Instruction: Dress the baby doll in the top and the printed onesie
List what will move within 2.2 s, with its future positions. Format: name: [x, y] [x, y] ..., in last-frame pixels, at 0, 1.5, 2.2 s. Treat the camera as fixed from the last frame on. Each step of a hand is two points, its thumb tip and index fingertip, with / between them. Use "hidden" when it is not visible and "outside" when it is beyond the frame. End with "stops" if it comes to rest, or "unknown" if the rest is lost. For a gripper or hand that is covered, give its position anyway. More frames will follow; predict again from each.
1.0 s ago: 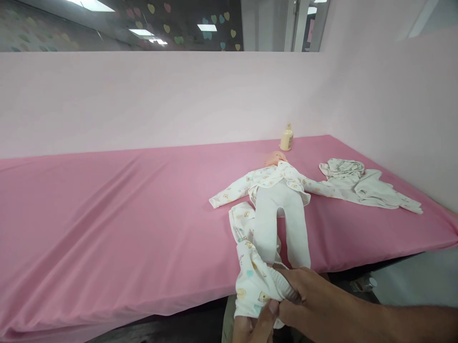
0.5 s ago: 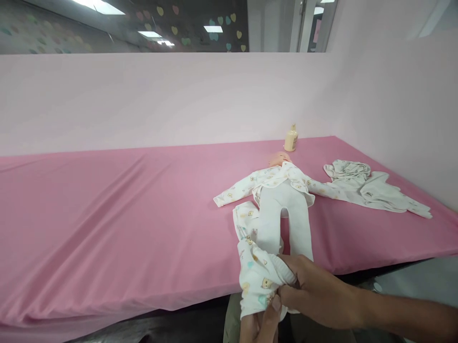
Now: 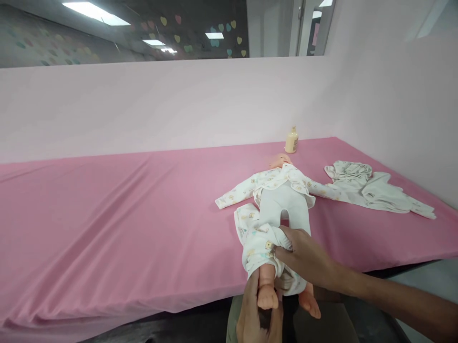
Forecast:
white printed onesie bottoms: [263, 248] [265, 251] [271, 258]
left hand: [271, 291]/[253, 269] [248, 266]/[235, 259] [257, 220]/[260, 220]
right hand: [277, 247]/[281, 252] [278, 232]/[280, 244] [262, 236]/[267, 238]

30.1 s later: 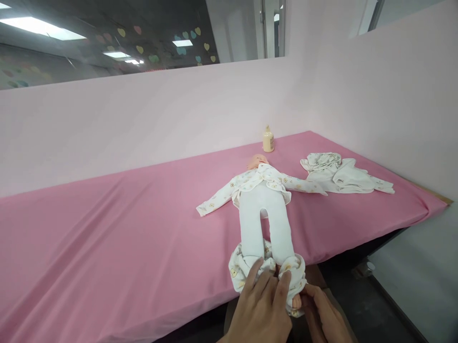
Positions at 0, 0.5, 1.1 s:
left hand: [275, 300]/[292, 276] [279, 294]/[294, 273] [289, 294]/[297, 270]
right hand: [301, 299]/[294, 292] [299, 305]/[295, 292] [296, 290]/[292, 265]

